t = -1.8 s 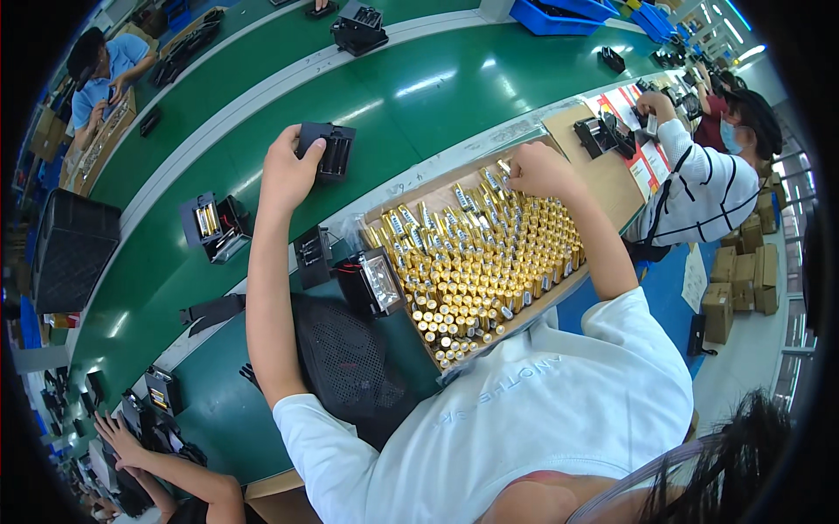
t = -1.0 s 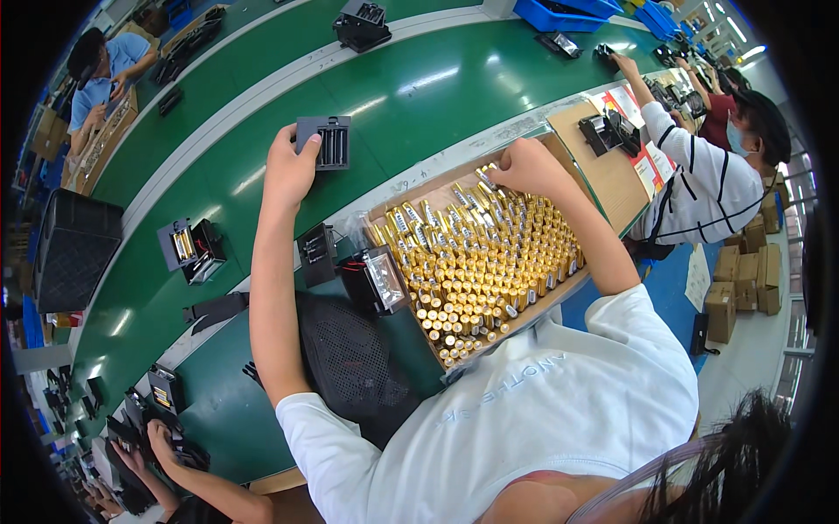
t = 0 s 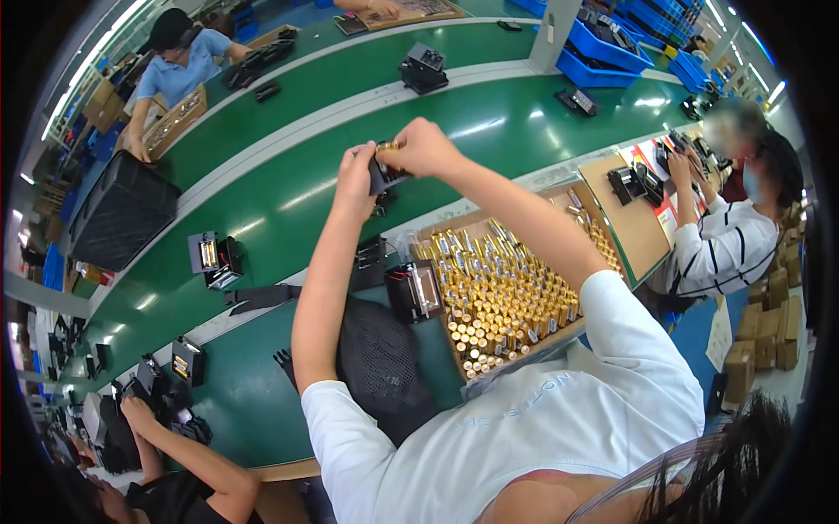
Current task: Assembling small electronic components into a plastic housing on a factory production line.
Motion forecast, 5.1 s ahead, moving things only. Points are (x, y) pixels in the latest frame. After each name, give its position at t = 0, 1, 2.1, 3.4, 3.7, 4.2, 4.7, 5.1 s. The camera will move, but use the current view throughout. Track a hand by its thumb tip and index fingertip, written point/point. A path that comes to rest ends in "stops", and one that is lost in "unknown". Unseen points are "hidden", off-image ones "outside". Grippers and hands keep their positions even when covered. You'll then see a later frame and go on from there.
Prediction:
black plastic housing with battery holder: (383, 174) (385, 159) (356, 198) (237, 255) stops
black plastic housing with battery holder: (575, 101) (575, 101) (504, 108) (419, 172) (413, 174) (407, 169) (398, 173) (385, 173)
bunch of gold batteries: (388, 149) (391, 145) (361, 196) (254, 261) stops
bunch of gold batteries: hidden hidden hidden (522, 221) (521, 220) (509, 222) (452, 176) (397, 158)
left hand: (374, 152)/(372, 147) (386, 164)/(362, 145) (339, 186)/(330, 163) (390, 170)/(382, 168) (387, 170)/(380, 165) (390, 177)/(377, 159) (391, 167)/(382, 154) (374, 155)/(370, 152)
right hand: (392, 159)/(408, 170) (380, 149)/(376, 128) (503, 113)/(511, 95) (532, 236)/(542, 241) (529, 235)/(541, 239) (514, 238)/(530, 231) (450, 188)/(463, 192) (393, 171)/(402, 172)

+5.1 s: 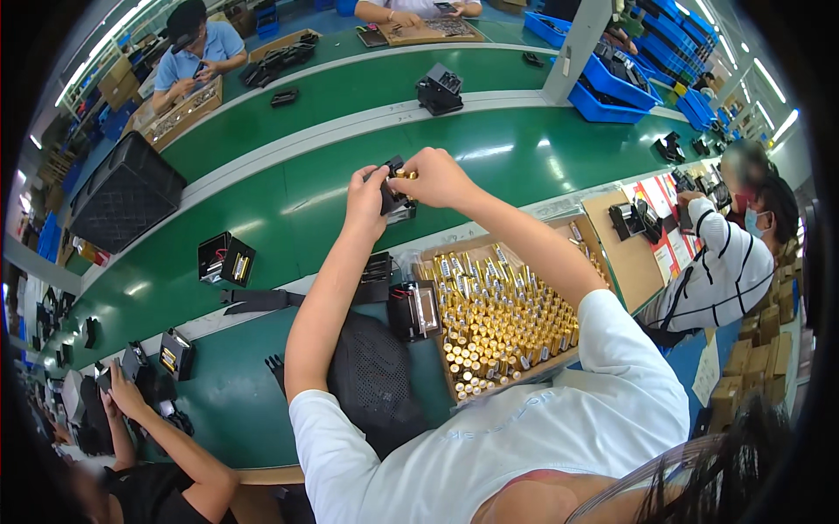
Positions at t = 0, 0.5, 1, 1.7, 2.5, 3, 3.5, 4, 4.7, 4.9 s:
black plastic housing with battery holder: (395, 189) (370, 190) (370, 184) (342, 206) (309, 223) stops
black plastic housing with battery holder: (404, 303) (404, 303) (404, 303) (399, 302) (380, 184) (381, 188) (371, 185) (370, 186) (404, 191) (413, 175)
bunch of gold batteries: (406, 176) (400, 181) (381, 172) hidden hidden (250, 260) stops
bunch of gold batteries: hidden hidden hidden hidden hidden (472, 267) (467, 261) (458, 259) (457, 216) (453, 152)
left hand: (383, 170)/(379, 167) (381, 175)/(360, 165) (391, 178)/(362, 160) (324, 183)/(309, 169) (350, 165)/(343, 148) (368, 174)/(363, 157) (360, 174)/(355, 158) (363, 176)/(358, 160) (396, 169)/(391, 163) (392, 153)/(391, 153)
right hand: (401, 188)/(410, 189) (399, 186)/(393, 174) (390, 160)/(404, 169) (370, 253)/(389, 249) (388, 164)/(386, 174) (481, 279)/(494, 281) (477, 268)/(489, 271) (459, 262)/(483, 264) (456, 231)/(471, 236) (445, 163)/(456, 175)

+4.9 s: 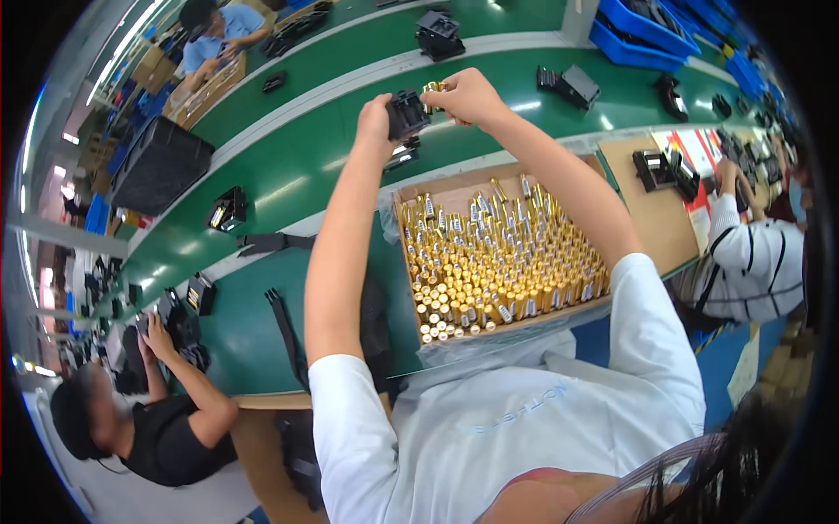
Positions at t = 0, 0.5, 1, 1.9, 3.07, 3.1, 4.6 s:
black plastic housing with battery holder: (405, 121) (411, 126) (402, 125) (386, 121) (200, 235) stops
black plastic housing with battery holder: (569, 85) (569, 85) (569, 85) (569, 85) (435, 103) (438, 107) (417, 142)
bunch of gold batteries: (434, 93) (418, 104) (417, 109) (409, 112) (309, 166) (309, 166) hidden
left hand: (385, 102)/(388, 102) (395, 104)/(396, 106) (405, 108)/(393, 105) (417, 114)/(391, 100) (410, 107)/(394, 91) (413, 107)/(397, 91) (406, 134)/(392, 120)
right hand: (429, 105)/(444, 116) (415, 112)/(426, 113) (427, 115)/(414, 110) (403, 95)/(412, 95) (436, 102)/(426, 60) (440, 103)/(431, 59) (433, 342)/(445, 326)

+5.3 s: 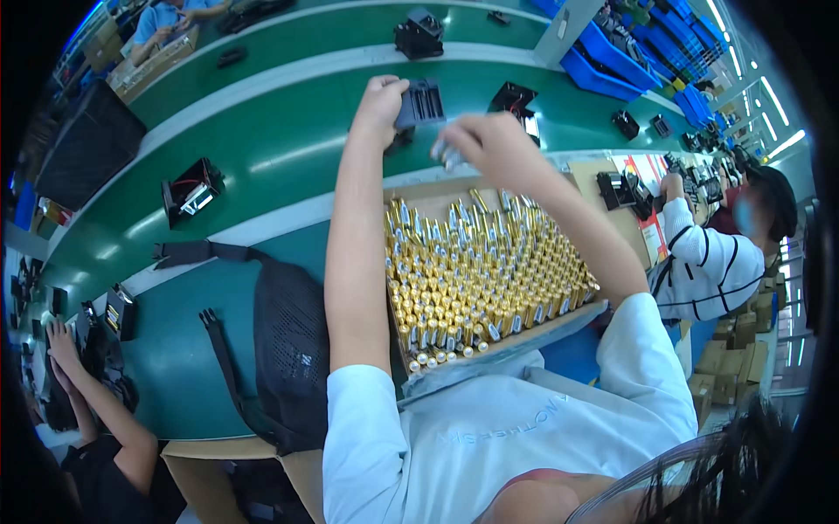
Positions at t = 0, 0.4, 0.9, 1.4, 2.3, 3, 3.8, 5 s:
black plastic housing with battery holder: (418, 106) (407, 108) (383, 110) (368, 101) (292, 147) (132, 218) stops
black plastic housing with battery holder: (515, 107) (515, 107) (515, 107) (515, 107) (424, 123) (380, 154) (383, 137) (409, 116)
bunch of gold batteries: (448, 153) (407, 95) (365, 95) (365, 89) hidden (144, 201) stops
bunch of gold batteries: hidden hidden hidden hidden hidden (421, 344) (417, 343) (417, 103)
left hand: (415, 85)/(400, 80) (395, 77)/(395, 87) (375, 87)/(359, 85) (374, 92)/(352, 84) (304, 110)/(282, 95) (376, 109)/(379, 100) (378, 84)/(375, 78) (398, 93)/(400, 89)
right hand: (446, 135)/(449, 150) (404, 87)/(429, 104) (395, 102)/(405, 102) (376, 66)/(378, 57) (422, 89)/(429, 87) (442, 337)/(431, 333) (427, 378)/(429, 360) (403, 83)/(429, 96)

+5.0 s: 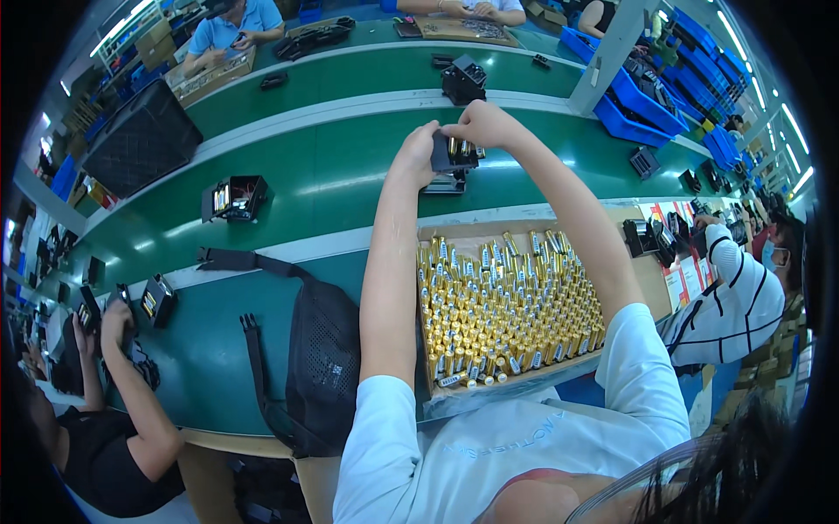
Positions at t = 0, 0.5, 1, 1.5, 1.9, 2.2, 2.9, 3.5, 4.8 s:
black plastic housing with battery holder: (451, 159) (444, 158) (441, 159) (448, 156) (447, 159) (444, 150) (405, 176) (264, 194) (264, 194)
black plastic housing with battery holder: (644, 162) (644, 162) (644, 162) (644, 162) (644, 162) (644, 162) (644, 162) (644, 162) (549, 166)
bunch of gold batteries: (459, 147) (448, 145) (441, 147) (454, 151) (452, 152) (456, 143) (349, 160) (256, 185) (256, 185)
bunch of gold batteries: hidden hidden hidden hidden hidden hidden (476, 367) (452, 378) (461, 370)
left hand: (442, 136)/(444, 132) (436, 124)/(438, 129) (432, 137)/(425, 130) (449, 140)/(431, 126) (457, 152)/(436, 126) (453, 144)/(435, 117) (398, 120)/(380, 103) (484, 161)/(481, 145) (492, 143)/(487, 144)
right hand: (446, 127)/(470, 141) (441, 133)/(460, 136) (452, 155)/(447, 145) (457, 126)/(454, 110) (446, 124)/(452, 120) (454, 135)/(458, 147) (473, 391)/(476, 380) (444, 393)/(463, 384) (464, 383)/(480, 370)

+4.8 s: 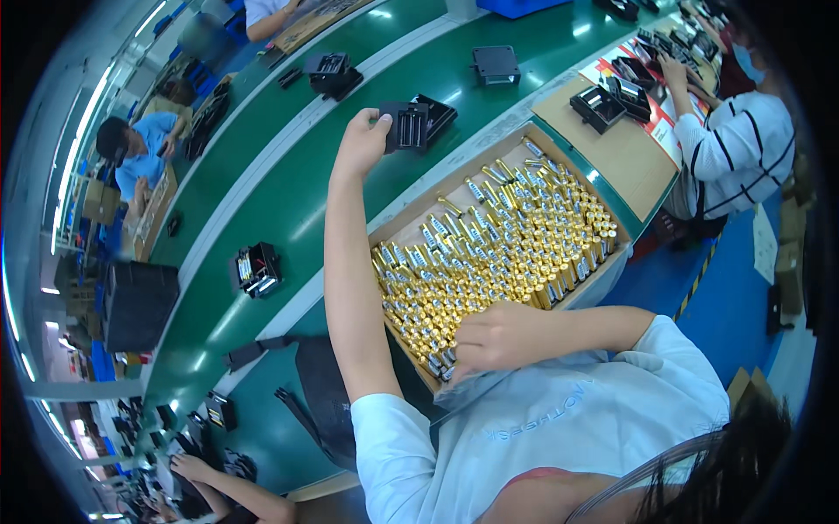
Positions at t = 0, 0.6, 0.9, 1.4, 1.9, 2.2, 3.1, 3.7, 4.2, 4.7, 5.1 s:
black plastic housing with battery holder: (416, 124) (369, 157) (351, 170) (325, 191) (334, 174) (328, 193) (312, 188) (279, 233) (256, 261) stops
black plastic housing with battery holder: (496, 65) (496, 65) (496, 65) (496, 65) (496, 65) (496, 65) (496, 65) (496, 65) (375, 139) (377, 129) (376, 140)
bunch of gold batteries: (452, 360) (340, 154) (331, 171) (289, 197) hidden hidden (313, 187) (279, 224) (250, 260) stops
single gold battery: hidden hidden hidden hidden hidden (465, 355) (284, 205) (268, 232) (257, 252) stops
left hand: (382, 118)/(382, 119) (379, 120)/(385, 108) (369, 121)/(369, 111) (355, 120)/(347, 117) (353, 112)/(335, 107) (363, 127)/(342, 117) (342, 133)/(328, 125) (307, 166)/(283, 166) (366, 168)/(338, 141) (343, 140)/(336, 124) (347, 139)/(345, 136)
right hand: (460, 372)/(472, 352) (368, 100)/(385, 95) (345, 111)/(358, 103) (347, 128)/(350, 121) (388, 203)/(371, 203) (489, 344)/(487, 340) (343, 128)/(341, 124) (357, 127)/(343, 123) (383, 135)/(381, 133) (367, 105)/(375, 108) (428, 301)/(398, 298)

